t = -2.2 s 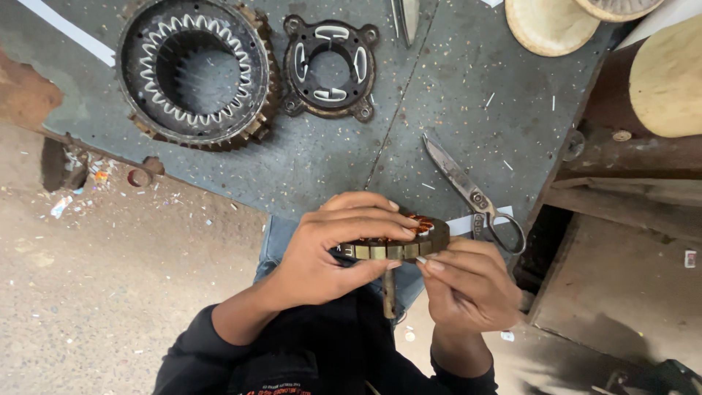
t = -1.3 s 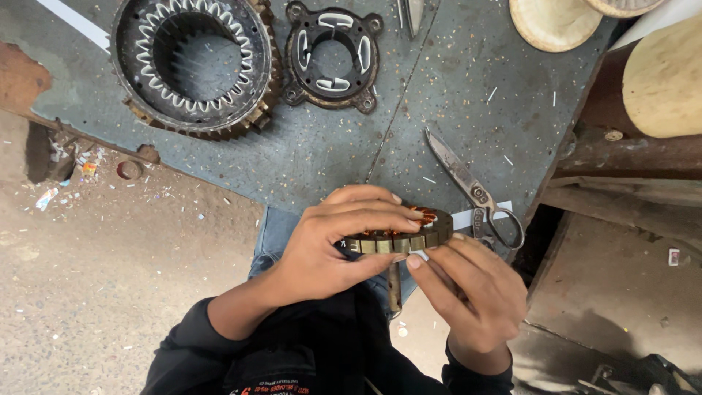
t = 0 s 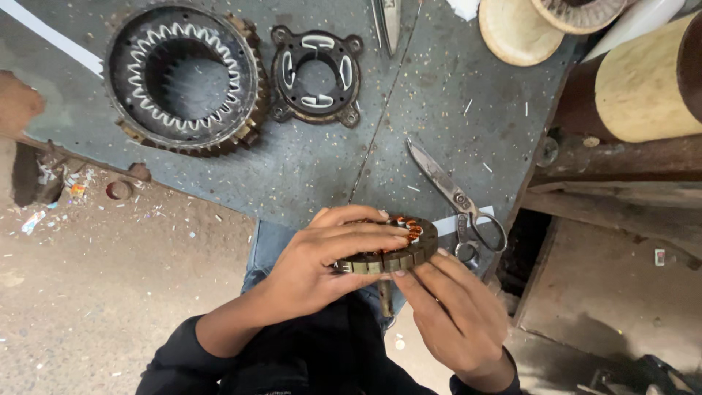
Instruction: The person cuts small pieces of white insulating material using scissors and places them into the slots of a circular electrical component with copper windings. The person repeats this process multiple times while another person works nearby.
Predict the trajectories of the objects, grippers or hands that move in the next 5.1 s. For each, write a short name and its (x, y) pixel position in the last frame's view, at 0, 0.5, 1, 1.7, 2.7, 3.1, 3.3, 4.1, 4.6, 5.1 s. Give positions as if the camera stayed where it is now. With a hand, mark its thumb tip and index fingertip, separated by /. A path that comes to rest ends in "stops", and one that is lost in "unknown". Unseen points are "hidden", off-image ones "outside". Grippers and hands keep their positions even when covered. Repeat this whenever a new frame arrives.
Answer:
circular stator with copper windings and shaft: (384, 248) (378, 268) (380, 267) (385, 240) (378, 221) (372, 208) (360, 180) (353, 170) stops
large dark steel scissors: (460, 201) (460, 201) (460, 201) (460, 201) (460, 201) (460, 201) (460, 201) (470, 213) (561, 292) (412, 304)
short white insulation strip: (448, 225) (448, 225) (448, 225) (448, 225) (448, 225) (448, 225) (448, 225) (448, 225) (458, 240) (462, 223)
left hand: (383, 278)/(400, 239) (390, 302)/(389, 248) (377, 291)/(383, 262) (397, 274)/(403, 225) (376, 256)/(380, 210) (377, 228)/(376, 195) (362, 176)/(342, 135) (351, 265)/(379, 249) (401, 285)/(412, 276) (412, 239)/(419, 221)
right hand: (414, 276)/(406, 267) (387, 286)/(410, 250) (390, 276)/(410, 262) (402, 246)/(412, 258) (404, 228)/(404, 233) (403, 213)/(399, 210) (439, 227)/(445, 202) (482, 251)/(490, 204) (507, 292)/(557, 272) (387, 325)/(408, 281)

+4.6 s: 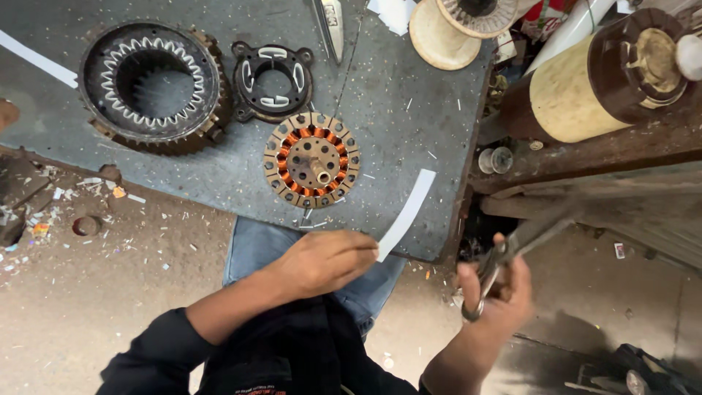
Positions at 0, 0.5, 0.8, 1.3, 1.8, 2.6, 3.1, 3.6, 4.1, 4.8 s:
large dark steel scissors: (502, 252) (382, 291) (375, 275) (370, 270) (379, 268) (369, 272) (373, 273) (449, 249) (422, 190) (424, 189)
short white insulation strip: (409, 215) (411, 201) (408, 208) (404, 210) (396, 181) stops
small white insulation piece: hidden hidden hidden hidden (364, 216) (350, 211) (350, 216) (348, 238) (352, 235) hidden
left hand: (364, 263)/(372, 252) (370, 219)/(375, 203) (364, 223)/(366, 200) (357, 218)/(357, 201) (356, 221)/(364, 208) (347, 216)/(344, 190) (349, 222)/(348, 199) (343, 236)/(353, 223) (342, 236)/(354, 225) (297, 149)/(271, 105)
right hand: (461, 264)/(501, 240) (361, 317)/(378, 273) (371, 303)/(368, 257) (356, 306)/(364, 250) (365, 301)/(369, 247) (351, 297)/(361, 246) (354, 293)/(369, 245) (417, 263)/(442, 212) (426, 234)/(429, 203) (401, 250)/(408, 245)

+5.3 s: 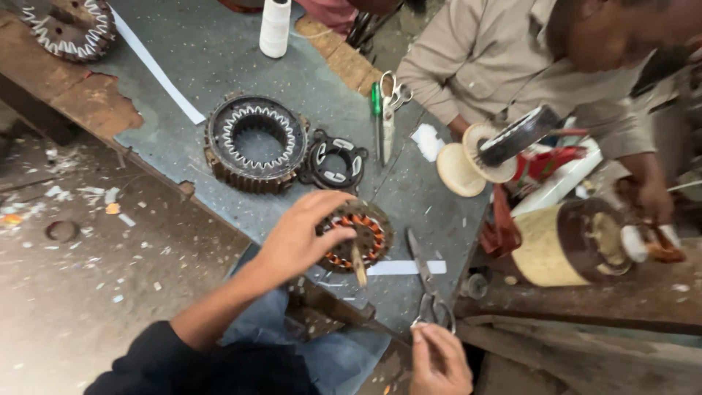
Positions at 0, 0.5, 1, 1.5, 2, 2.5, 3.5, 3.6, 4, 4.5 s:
circular stator with copper windings and shaft: (353, 236) (357, 281) (353, 283) (358, 285) (362, 284) stops
small white insulation piece: hidden (378, 311) (367, 300) (373, 301) (379, 297) (379, 294) hidden hidden hidden hidden
left hand: (353, 233)/(349, 198) (350, 298)/(363, 266) (345, 302)/(360, 266) (357, 301)/(373, 275) (364, 299)/(378, 274) (360, 302)/(374, 273) (361, 304)/(375, 272) stops
right hand: (417, 329)/(427, 326) (376, 316)/(384, 317) (369, 306)/(373, 304) (377, 300)/(380, 301) (377, 302)/(380, 293) (373, 304)/(377, 289) (375, 307)/(379, 289) (378, 309)/(380, 291) (379, 313)/(381, 291) (385, 317)/(386, 291)

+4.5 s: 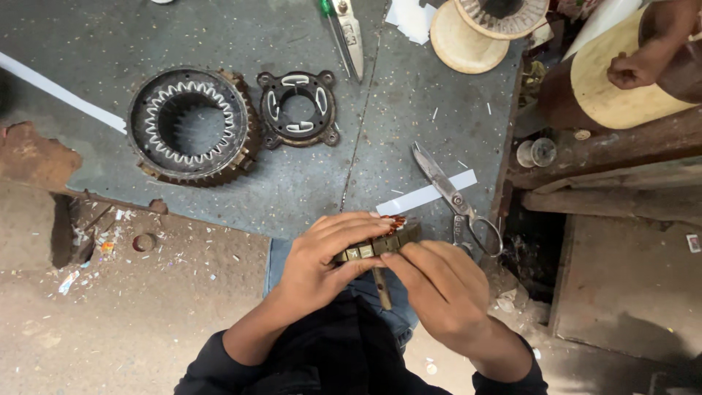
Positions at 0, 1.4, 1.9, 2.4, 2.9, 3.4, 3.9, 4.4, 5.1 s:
circular stator with copper windings and shaft: (374, 241) (368, 263) (370, 247) (373, 233) (373, 257) (375, 262) (371, 254) (364, 224) (352, 205)
left hand: (379, 264)/(383, 226) (383, 296)/(368, 239) (385, 276)/(373, 217) (385, 258)/(377, 217) (383, 280)/(378, 245) (384, 291)/(376, 260) (380, 278)/(365, 235) (365, 248)/(358, 207) (346, 210)/(340, 178)
right hand: (403, 272)/(392, 250) (373, 275)/(389, 254) (384, 256)/(405, 242) (381, 237)/(392, 239) (387, 266)/(407, 247) (375, 280)/(405, 269) (388, 254)/(402, 245) (385, 226)/(400, 225) (378, 217)/(376, 205)

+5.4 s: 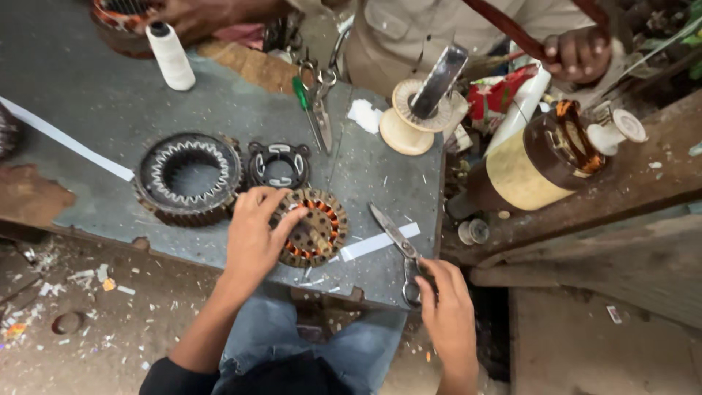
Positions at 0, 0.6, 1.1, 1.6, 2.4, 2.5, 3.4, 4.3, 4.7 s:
large dark steel scissors: (407, 249) (406, 246) (463, 306) (439, 360) (366, 338) (366, 338) (372, 330) (363, 339) (365, 337)
short white insulation strip: (380, 241) (380, 241) (385, 274) (405, 264) (375, 261) (379, 261) (372, 250) stops
left hand: (304, 213)/(288, 192) (340, 307)/(336, 272) (333, 307)/(344, 284) (356, 279)/(353, 264) (346, 279)/(344, 265) (345, 278)/(344, 264) (336, 276)/(339, 254) (339, 279)/(337, 259) (342, 284)/(340, 262)
right hand: (418, 277)/(423, 257) (421, 286)/(422, 247) (444, 316)/(471, 287) (409, 377)/(429, 342) (363, 383)/(357, 321) (362, 382)/(357, 321) (366, 370)/(364, 315) (354, 371)/(358, 317) (353, 366)/(356, 331)

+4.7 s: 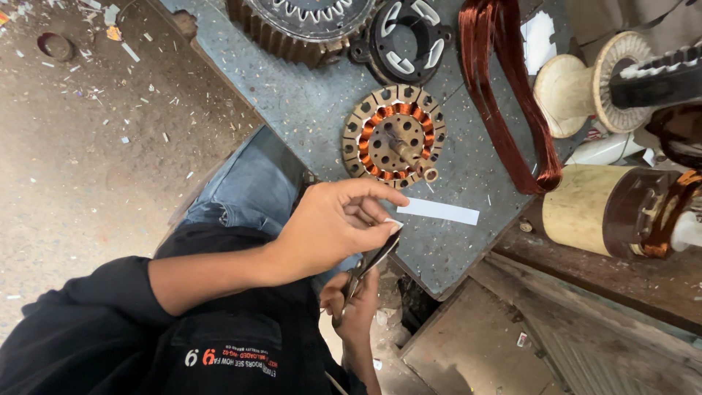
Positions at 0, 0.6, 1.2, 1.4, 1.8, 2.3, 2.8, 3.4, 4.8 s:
circular stator with copper windings and shaft: (394, 137) (394, 137) (394, 137) (394, 137) (394, 137) (392, 140) (394, 186) (394, 209) (403, 220)
large dark steel scissors: (360, 272) (406, 277) (469, 221) stops
small white insulation piece: (394, 224) (388, 224) (379, 231) (392, 257) hidden hidden hidden (404, 233) (424, 241)
left hand: (392, 232)/(403, 206) (384, 232)/(402, 213) (370, 230)/(382, 219) (382, 255)/(392, 243) (367, 202)/(390, 192) (396, 125)/(387, 74) (387, 204)/(402, 159) (380, 232)/(412, 198) (404, 240)/(432, 215)
right hand: (330, 286)/(351, 258) (400, 281)/(400, 257) (449, 259)/(474, 234) (412, 262)/(428, 236) (412, 252)/(418, 248) (419, 267)/(426, 263) (423, 261)/(447, 265) (400, 238)/(413, 241) (413, 257)/(426, 240)

